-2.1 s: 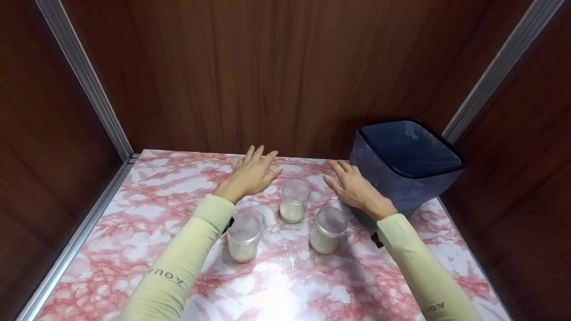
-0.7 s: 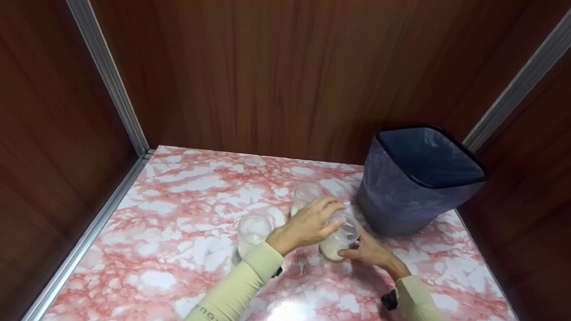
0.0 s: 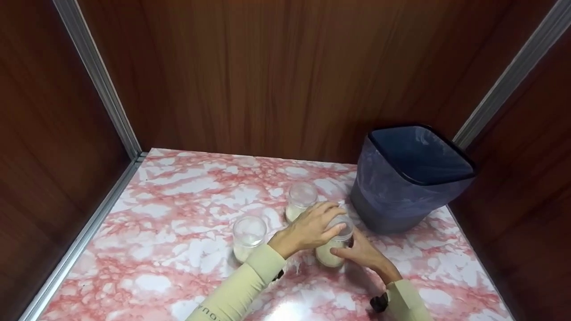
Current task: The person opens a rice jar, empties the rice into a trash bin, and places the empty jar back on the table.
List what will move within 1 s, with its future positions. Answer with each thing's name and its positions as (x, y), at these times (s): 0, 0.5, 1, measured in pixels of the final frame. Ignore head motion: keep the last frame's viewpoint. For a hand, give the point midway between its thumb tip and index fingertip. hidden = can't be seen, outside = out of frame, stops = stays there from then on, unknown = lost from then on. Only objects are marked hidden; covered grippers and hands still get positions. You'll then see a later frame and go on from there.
clear plastic rice jar: (335, 243) (336, 259) (334, 268)
clear round jar lid: (338, 225) (339, 231) (337, 242)
left hand: (349, 216) (359, 230) (361, 242)
right hand: (337, 232) (339, 243) (337, 245)

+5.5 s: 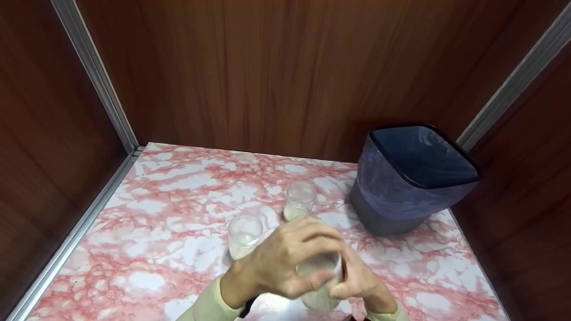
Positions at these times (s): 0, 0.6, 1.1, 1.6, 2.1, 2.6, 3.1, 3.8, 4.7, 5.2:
clear plastic rice jar: (320, 285) (321, 248) (343, 228) (392, 199) (434, 180) (461, 179) (476, 173) (474, 166) stops
clear round jar lid: (318, 260) (310, 239) (288, 229) (292, 251) (282, 262) hidden hidden hidden hidden hidden
left hand: (344, 258) (331, 229) (310, 221) (316, 244) (306, 249) (299, 239) (297, 236) (295, 253) stops
right hand: (322, 265) (313, 242) (347, 219) (395, 191) (437, 170) (466, 167) (476, 158) (470, 152) stops

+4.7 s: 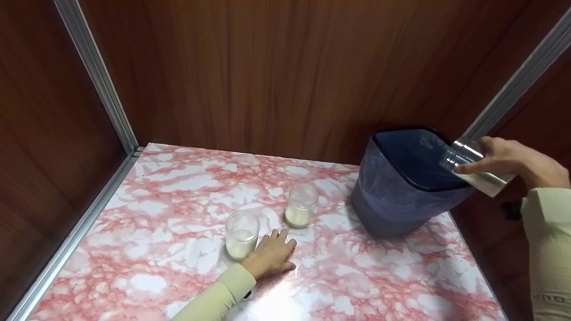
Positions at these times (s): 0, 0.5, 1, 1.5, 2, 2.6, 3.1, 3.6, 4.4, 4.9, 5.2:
clear plastic rice jar: (477, 168) (475, 166) (474, 165) (475, 165) (478, 166) (477, 164) (476, 162) (475, 159) (468, 155) (454, 154) (451, 151)
right hand: (473, 161) (471, 159) (472, 156) (468, 160) (471, 163) (470, 163) (466, 154) (465, 158) (461, 152) (450, 155) (449, 154)

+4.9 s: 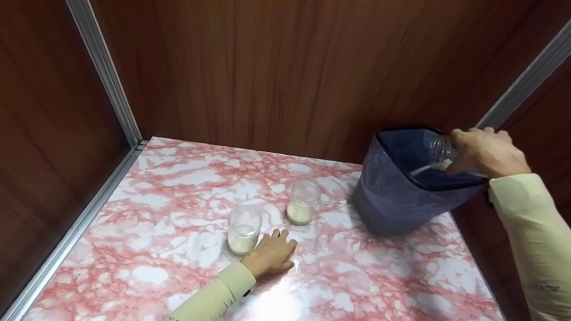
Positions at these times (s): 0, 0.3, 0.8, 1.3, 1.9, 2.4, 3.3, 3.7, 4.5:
clear plastic rice jar: (457, 154) (453, 151) (448, 152) (441, 148) (460, 147) (470, 146) (462, 147) (458, 159) (397, 218)
left hand: (296, 254) (296, 253) (297, 253) (297, 252) (297, 252) (299, 252) (307, 229) (294, 210) (278, 221)
right hand: (453, 155) (452, 154) (436, 146) (427, 149) (459, 140) (456, 142) (457, 142) (452, 155) (398, 218)

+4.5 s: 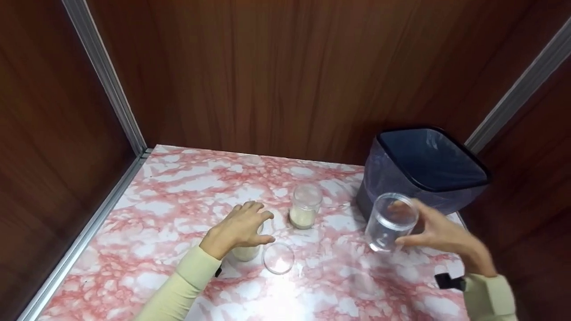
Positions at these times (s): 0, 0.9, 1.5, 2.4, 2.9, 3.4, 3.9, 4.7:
clear plastic rice jar: (390, 223) (368, 249) stops
clear plastic rice jar: (246, 242) (246, 240) (263, 231) (315, 270) (309, 235) (322, 266) (323, 275) (323, 292)
clear round jar lid: hidden (248, 225) (263, 214) (311, 243) (304, 217) (315, 231) (310, 247) (318, 272)
left hand: (279, 226) (269, 227) (284, 214) (339, 246) (334, 215) (333, 224) (332, 240) (344, 274)
right hand: (401, 221) (379, 243) (399, 231) (322, 252) (307, 227) (327, 248) unknown

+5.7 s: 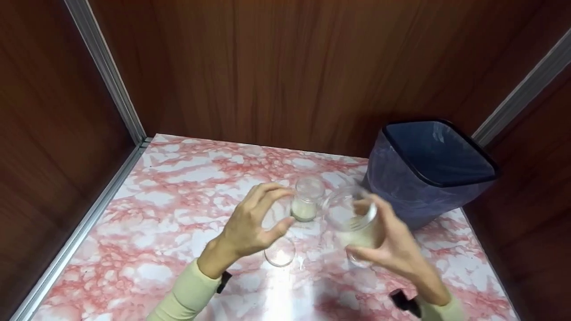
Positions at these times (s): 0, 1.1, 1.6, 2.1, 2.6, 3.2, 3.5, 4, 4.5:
clear plastic rice jar: (354, 225) (474, 156) (478, 154) (479, 153) (483, 154) (481, 152) (481, 154) (482, 153) (488, 152)
left hand: (296, 204) (255, 224) (251, 231) stops
right hand: (358, 218) (475, 144) (477, 144) (480, 142) (480, 146) (477, 144) (476, 144) (478, 144) (482, 145)

